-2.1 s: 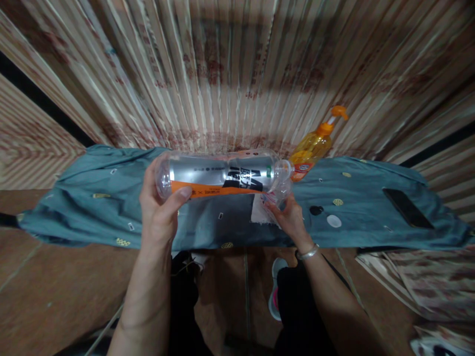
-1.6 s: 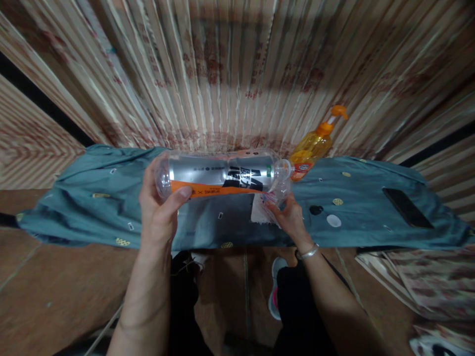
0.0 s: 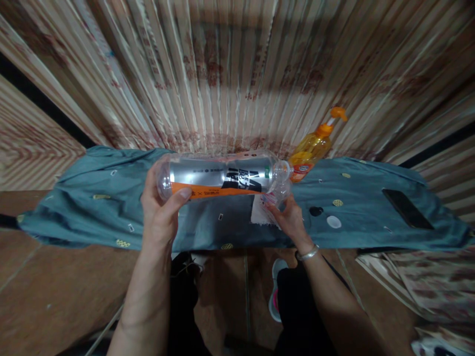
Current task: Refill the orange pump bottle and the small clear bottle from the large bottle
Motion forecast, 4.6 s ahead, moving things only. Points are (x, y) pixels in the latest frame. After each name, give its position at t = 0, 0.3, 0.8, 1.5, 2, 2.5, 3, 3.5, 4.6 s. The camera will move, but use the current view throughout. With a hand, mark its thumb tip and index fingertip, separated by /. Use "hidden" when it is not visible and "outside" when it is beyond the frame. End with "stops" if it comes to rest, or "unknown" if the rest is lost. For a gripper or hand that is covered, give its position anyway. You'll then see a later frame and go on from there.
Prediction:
left hand: (187, 188)/(171, 159) (190, 189)/(172, 158) (192, 189)/(176, 158) (192, 186)/(177, 163) (189, 186)/(175, 159) (183, 187)/(169, 162) (182, 185)/(173, 165) (185, 185)/(177, 167) (189, 183)/(178, 161)

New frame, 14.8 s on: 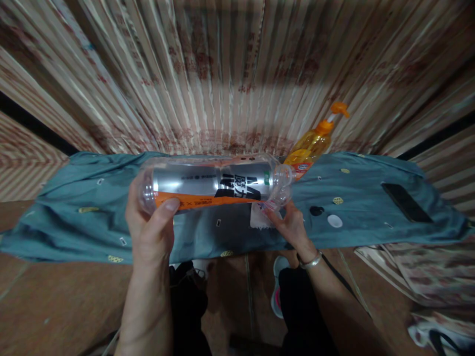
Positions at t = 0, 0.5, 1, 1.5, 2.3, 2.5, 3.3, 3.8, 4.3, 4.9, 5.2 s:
left hand: (179, 201)/(156, 168) (180, 199)/(158, 170) (180, 198)/(160, 169) (180, 197)/(160, 168) (179, 194)/(173, 172) (178, 194)/(173, 168) (184, 201)/(177, 173) (184, 201)/(178, 179) (182, 200)/(175, 179) (180, 202)/(163, 170) (180, 202)/(162, 171)

